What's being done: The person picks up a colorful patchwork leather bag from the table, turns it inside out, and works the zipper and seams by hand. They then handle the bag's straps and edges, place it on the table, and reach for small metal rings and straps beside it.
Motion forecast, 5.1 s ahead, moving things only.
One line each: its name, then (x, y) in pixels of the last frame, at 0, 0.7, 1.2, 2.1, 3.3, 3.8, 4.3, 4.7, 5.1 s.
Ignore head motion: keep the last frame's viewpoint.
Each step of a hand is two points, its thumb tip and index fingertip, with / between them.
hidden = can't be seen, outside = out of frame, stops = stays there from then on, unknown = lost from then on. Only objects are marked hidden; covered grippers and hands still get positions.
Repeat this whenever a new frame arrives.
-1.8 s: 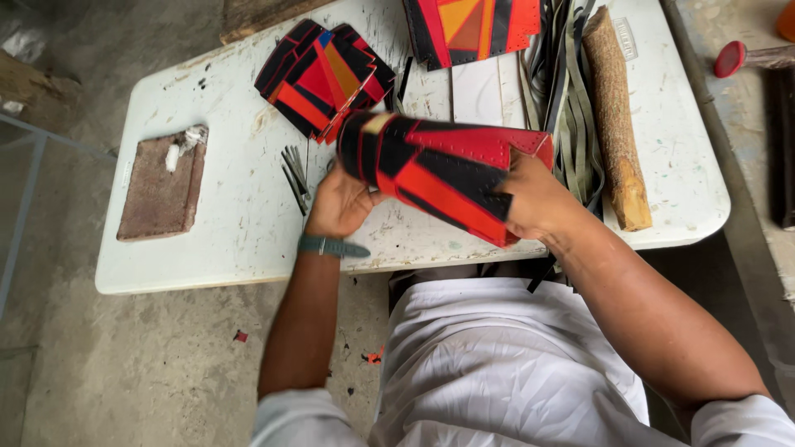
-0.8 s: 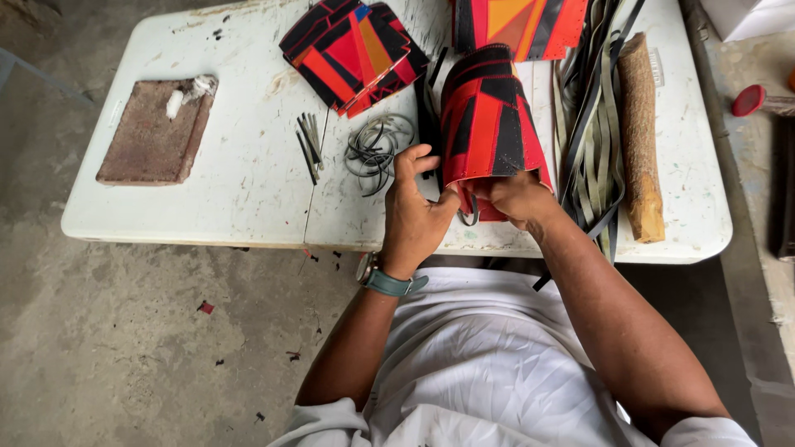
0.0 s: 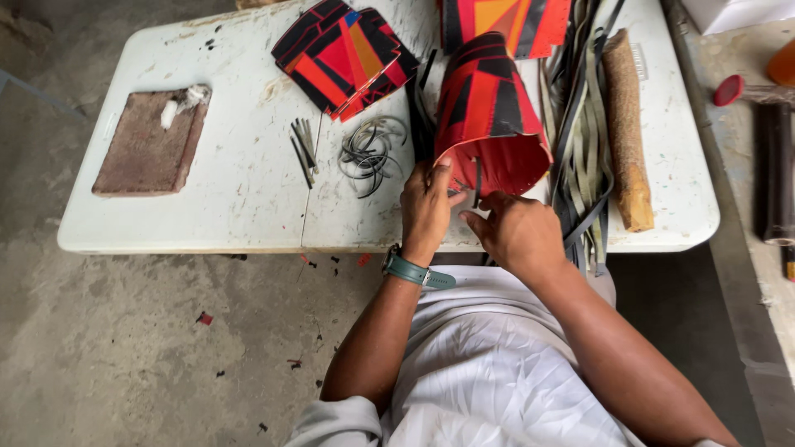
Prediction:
red and black patchwork leather bag: (487, 114) (483, 103) (481, 125) (479, 129) (483, 130) (488, 131) (498, 139) (495, 138) (497, 169)
left hand: (443, 159)/(449, 161) (441, 163)/(436, 154) (435, 188)/(443, 178) (435, 193)/(440, 180) (437, 189)/(436, 181) (447, 192)/(429, 179) (486, 221)/(454, 163) (490, 212)/(467, 163) (417, 122)/(434, 123)
right hand: (468, 216)/(486, 206) (456, 177)/(468, 173) (460, 189)/(457, 175) (457, 196)/(456, 175) (456, 193)/(452, 181) (456, 199)/(449, 166) (457, 154)/(459, 129) (455, 155)/(456, 132) (461, 179)/(459, 155)

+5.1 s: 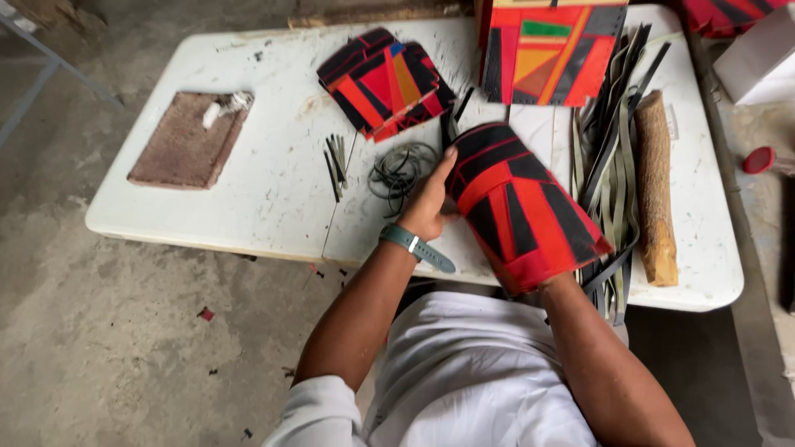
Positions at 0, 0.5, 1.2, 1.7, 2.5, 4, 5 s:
red and black patchwork leather bag: (522, 209) (622, 247) (669, 262) (605, 286) (608, 289) (685, 285) (678, 284)
left hand: (449, 154)/(464, 157) (539, 162)/(562, 124) (564, 182)/(585, 133) (526, 199)/(566, 176) (542, 246)/(564, 222) (592, 224)/(572, 217) (616, 185)/(610, 168)
right hand: (486, 214)/(487, 190) (584, 240)/(584, 215) (588, 222)/(588, 204) (608, 251)/(603, 219) (581, 234)/(586, 212) (591, 223)/(604, 211) (589, 229)/(584, 233)

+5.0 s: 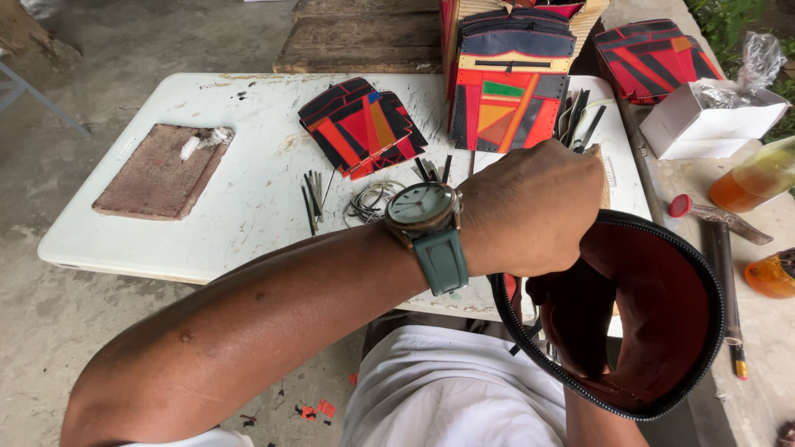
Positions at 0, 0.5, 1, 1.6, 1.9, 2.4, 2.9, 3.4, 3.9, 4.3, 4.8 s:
red and black patchwork leather bag: (615, 317) (538, 276) (342, 245) (336, 228) (426, 283) (504, 245) (516, 199) (507, 196) (510, 206) stops
bunch of short black leather strips: (431, 171) (431, 171) (469, 207) (452, 170) (445, 203) stops
left hand: (557, 228)/(552, 214) (498, 218)/(485, 201) (319, 185)/(315, 194) (327, 143)/(330, 151) (417, 205)/(424, 212) (498, 154)/(517, 170) (438, 95)/(447, 94) (473, 226)/(469, 163) (476, 257)/(464, 203) (475, 271)/(475, 200) (473, 276)/(513, 220)
right hand: (542, 267)/(538, 270) (563, 303)/(564, 282) (465, 303)/(477, 269) (452, 295)/(458, 253) (498, 316)/(529, 276) (547, 315)/(606, 295) (553, 242)/(585, 229) (523, 255)/(543, 240) (509, 294)/(496, 272) (501, 291)/(492, 273) (491, 281)/(495, 270)

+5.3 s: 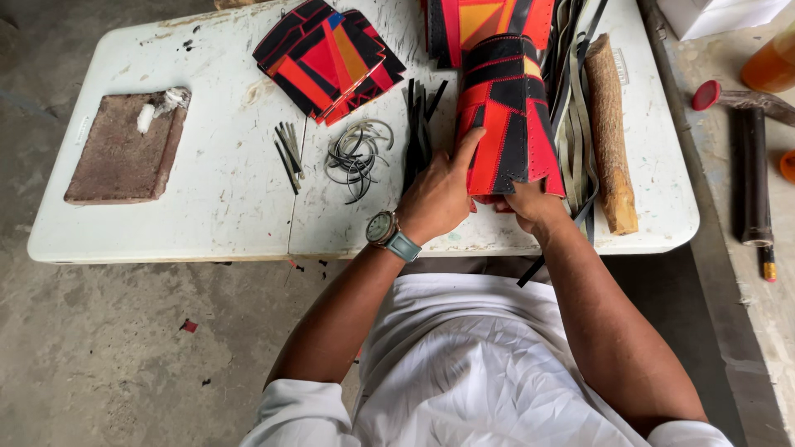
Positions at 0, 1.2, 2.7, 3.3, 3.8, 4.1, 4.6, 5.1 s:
left hand: (463, 192)/(477, 127) (469, 194)/(467, 128) (465, 198)/(466, 131) (466, 200)/(468, 133) (463, 199)/(469, 132) (465, 200)/(469, 134) (473, 184)/(477, 122) (469, 178)/(469, 111)
right hand: (492, 176)/(487, 184) (503, 191)/(499, 181) (505, 195)/(503, 180) (503, 202)/(502, 177) (506, 208)/(509, 181) (508, 209)/(511, 183) (505, 199)/(501, 187) (496, 219)/(479, 180)

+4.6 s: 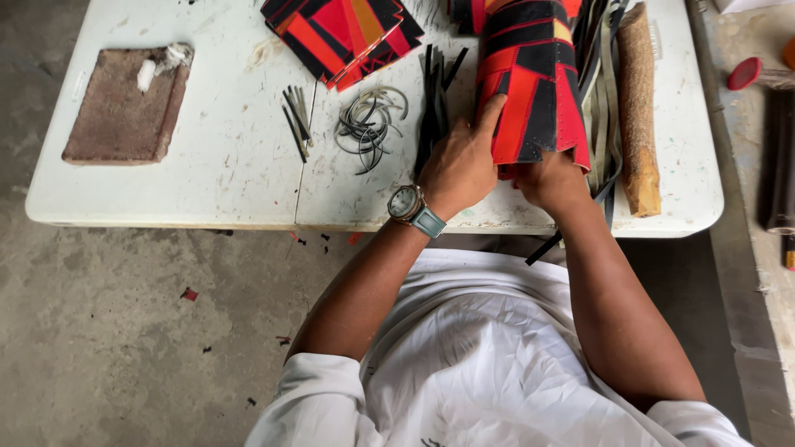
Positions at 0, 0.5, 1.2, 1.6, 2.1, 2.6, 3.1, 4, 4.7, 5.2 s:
red and black patchwork leather bag: (529, 87) (527, 85) (522, 85) (518, 85) (516, 79) (513, 78) (522, 81) (512, 82) (514, 115) (547, 152)
left hand: (488, 159)/(498, 92) (485, 153)/(491, 79) (479, 150)/(485, 82) (474, 146)/(479, 79) (473, 136)/(473, 76) (474, 131)/(477, 73) (480, 141)/(480, 77) (466, 136)/(457, 91) (463, 17)/(457, 50) outside/(602, 25)
right hand: (517, 177)/(515, 164) (509, 197)/(495, 155) (499, 185)/(494, 157) (489, 179)/(488, 138) (480, 164)/(482, 119) (477, 156)/(478, 150) (490, 76)/(490, 53) (475, 166)/(475, 146) (472, 182)/(485, 140) (518, 171)/(535, 130)

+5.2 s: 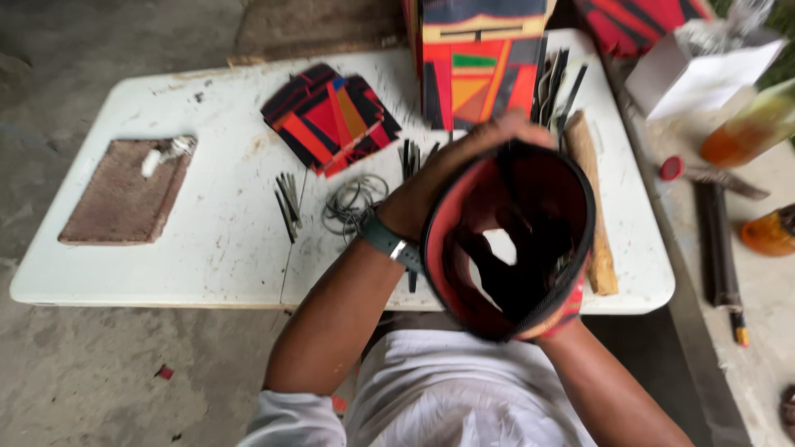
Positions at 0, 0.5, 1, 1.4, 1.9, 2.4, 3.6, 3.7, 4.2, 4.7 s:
red and black patchwork leather bag: (509, 242) (565, 265) (582, 267) (602, 276) (596, 285) (600, 290) (594, 294) (596, 300) (585, 305) (544, 276)
left hand: (500, 124)/(541, 147) (563, 160)/(580, 184) (583, 157)/(587, 197) (584, 166)/(603, 203) (576, 180)/(589, 222) (582, 185)/(591, 228) (563, 228)/(558, 217) (578, 228)/(569, 216) (580, 237)/(578, 219) (528, 215)/(508, 220)
right hand: (489, 254)/(500, 219) (501, 251)/(515, 226) (523, 245)/(533, 229) (541, 235)/(548, 224) (539, 240)/(551, 232) (544, 240)/(551, 232) (525, 275)/(534, 246) (524, 271)/(532, 241) (517, 277)/(532, 241) (487, 276)/(499, 245)

